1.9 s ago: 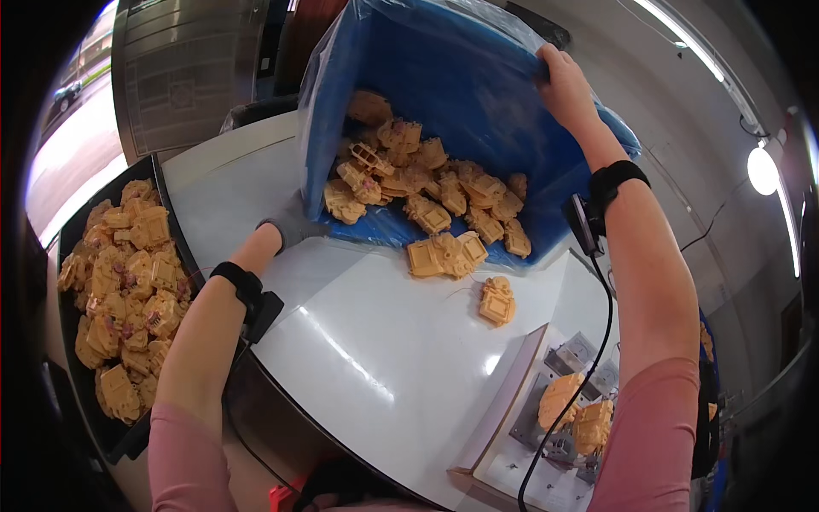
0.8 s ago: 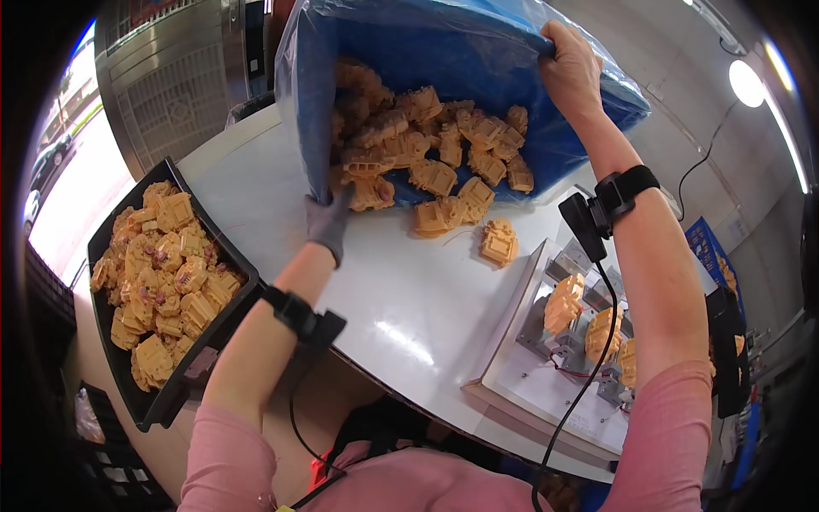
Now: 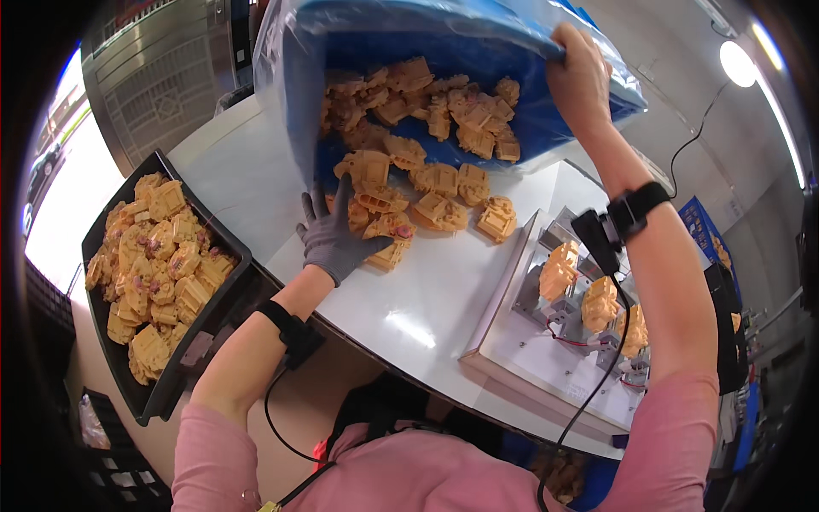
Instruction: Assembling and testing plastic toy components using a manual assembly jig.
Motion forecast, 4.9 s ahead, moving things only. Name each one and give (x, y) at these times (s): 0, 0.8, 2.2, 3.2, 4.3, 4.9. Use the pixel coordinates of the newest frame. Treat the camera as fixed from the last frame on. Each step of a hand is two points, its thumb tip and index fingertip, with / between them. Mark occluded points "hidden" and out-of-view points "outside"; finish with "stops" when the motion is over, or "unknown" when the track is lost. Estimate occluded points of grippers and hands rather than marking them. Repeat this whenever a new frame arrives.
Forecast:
blue plastic bin with clear liner: (429, 70) (422, 63) (507, 174) stops
pile of orange plastic gearboxes: (416, 147) (424, 184) (426, 176) (447, 203) stops
left hand: (383, 245)/(341, 175) (386, 250)/(346, 183) (365, 225)/(344, 175) (446, 334)/(447, 295) (424, 342)/(428, 328) (425, 341)/(429, 329)
right hand: (552, 53)/(550, 42) (522, 9)/outside (571, 417)/(573, 408) (601, 380)/(604, 378) (603, 391)/(608, 386) (611, 400)/(614, 392)

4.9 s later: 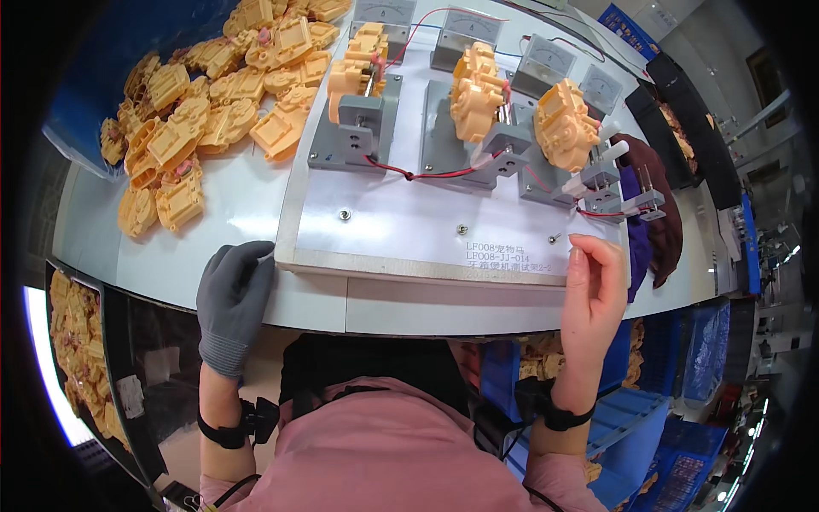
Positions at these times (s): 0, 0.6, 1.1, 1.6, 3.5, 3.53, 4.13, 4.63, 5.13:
orange plastic toy gearbox: (357, 73) (357, 73) (357, 73) (357, 73) (357, 73) (357, 73) (143, 153) (92, 195) (66, 197)
left hand: (264, 266)/(263, 249) (328, 231)/(325, 203) (338, 227)/(331, 202) (340, 226)/(339, 210) (335, 211)/(335, 177) (331, 208)/(331, 168) (425, 93)/(417, 58) (66, 195)/(72, 179) (93, 195)/(98, 179)
right hand: (573, 252)/(574, 239) (555, 249)/(562, 232) (461, 237)/(468, 225) (502, 226)/(503, 216) (401, 232)/(420, 186) (378, 228)/(402, 172) (395, 176)/(407, 133) (399, 192)/(412, 134) (388, 199)/(412, 134)

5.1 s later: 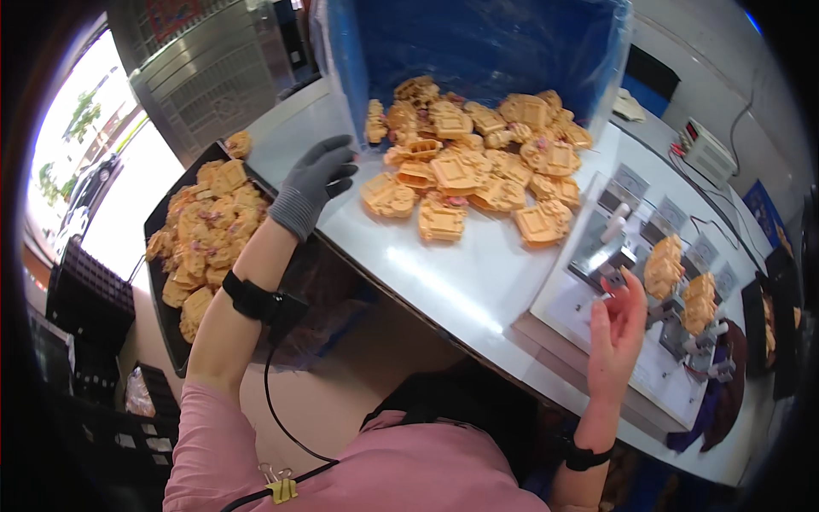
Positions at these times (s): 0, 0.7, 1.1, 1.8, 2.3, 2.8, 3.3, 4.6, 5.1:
orange plastic toy gearbox: (238, 145) (238, 145) (238, 145) (238, 145) (238, 145) (261, 120) (197, 147) hidden hidden
left hand: (342, 151)/(348, 142) (562, 329)/(567, 283) (564, 328)/(567, 284) (323, 134)/(316, 137) (276, 140)/(263, 146) (258, 117)/(261, 126) (196, 162)/(194, 159) (551, 316)/(562, 302) (535, 322)/(542, 311)
right hand: (594, 306)/(621, 273) (640, 351)/(640, 349) (641, 347)/(641, 351) (464, 363)/(467, 338) (461, 361)/(463, 345) (463, 363)/(465, 345) (465, 359)/(463, 340) (609, 380)/(621, 366) (611, 351)/(622, 339)

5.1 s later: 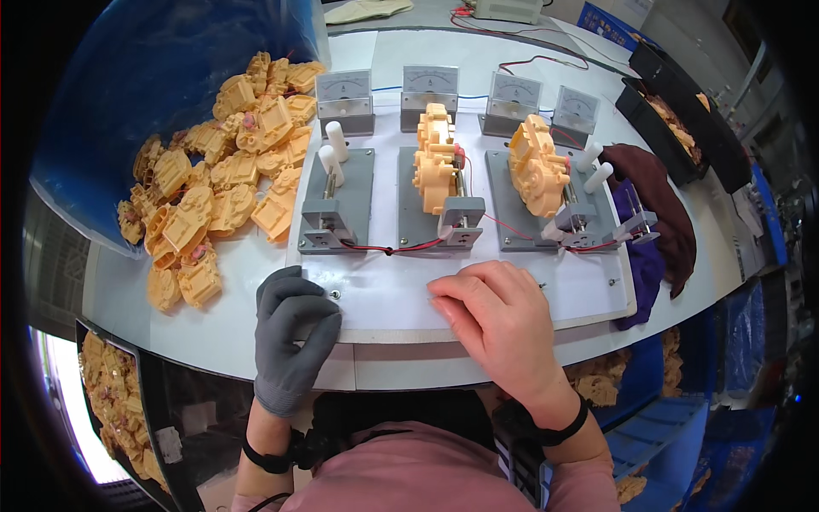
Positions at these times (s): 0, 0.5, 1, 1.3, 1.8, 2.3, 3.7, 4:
orange plastic toy gearbox: (436, 159) (436, 159) (436, 159) (436, 159) (436, 159) (436, 159) (443, 177) hidden
left hand: (332, 322)/(327, 309) (316, 322)/(311, 315) (316, 321)/(311, 313) (319, 320)/(315, 313) (327, 318)/(322, 311) (343, 316)/(335, 307) (413, 191)/(446, 145) (445, 167)/(452, 149)
right hand: (441, 304)/(442, 287) (435, 302)/(441, 296) (434, 300)/(448, 291) (438, 298)/(448, 291) (441, 295)/(453, 291) (449, 292)/(458, 286) (442, 259)/(462, 213) (453, 253)/(464, 215)

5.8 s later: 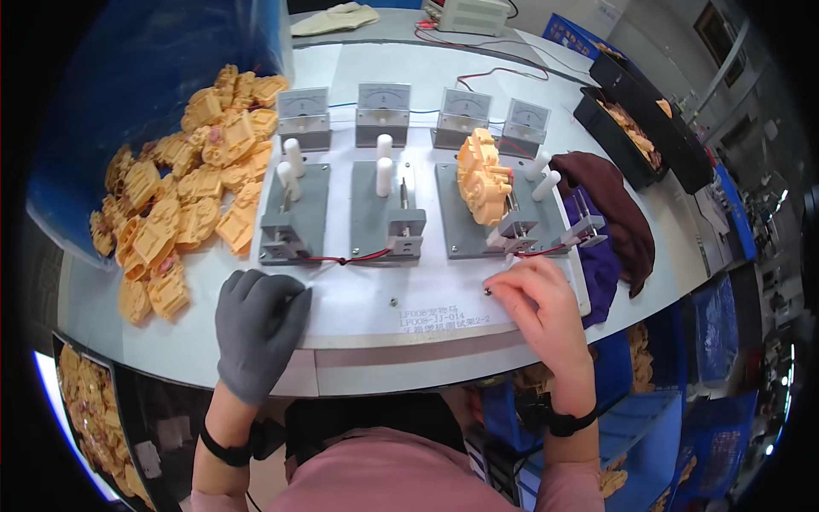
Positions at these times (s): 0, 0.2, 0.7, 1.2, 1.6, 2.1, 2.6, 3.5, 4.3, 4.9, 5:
left hand: (294, 298)/(289, 295) (296, 305)/(290, 299) (296, 304)/(291, 297) (299, 296)/(294, 293) (299, 295)/(294, 292) (306, 294)/(299, 292) (303, 295)/(296, 294) (314, 324)/(315, 316) (331, 315)/(332, 312) (338, 323)/(342, 316) (337, 323)/(341, 317)
right hand: (499, 294)/(496, 283) (491, 300)/(497, 291) (492, 296)/(497, 287) (493, 297)/(498, 287) (491, 297)/(496, 285) (501, 297)/(506, 289) (498, 300)/(506, 289) (500, 264)/(508, 259) (472, 277)/(474, 273) (482, 289)/(486, 282) (481, 289)/(486, 282)

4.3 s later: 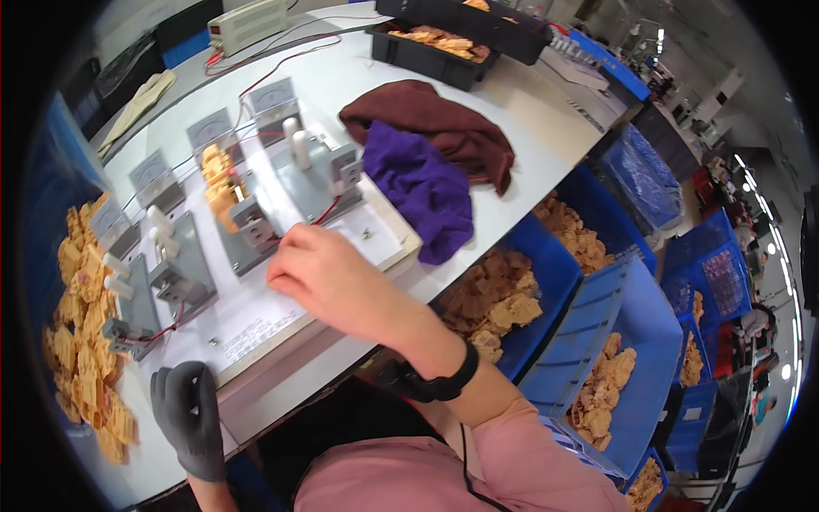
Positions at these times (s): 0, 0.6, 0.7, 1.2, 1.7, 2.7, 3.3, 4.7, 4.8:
orange plastic toy gearbox: (221, 187) (221, 187) (221, 187) (221, 187) (221, 187) (221, 187) (221, 187) (221, 187) (257, 200)
left hand: (202, 376)/(199, 374) (211, 380)/(205, 374) (210, 381)/(205, 375) (211, 377)/(207, 373) (209, 377)/(204, 375) (227, 382)/(219, 375) (245, 394)/(239, 384) (194, 256)/(198, 177) (236, 226)/(263, 164)
right hand: (275, 282)/(277, 277) (287, 288)/(289, 279) (286, 289)/(288, 279) (289, 282)/(285, 274) (286, 286)/(283, 278) (307, 287)/(304, 277) (331, 290)/(327, 276) (277, 257)/(285, 215) (285, 256)/(295, 223)

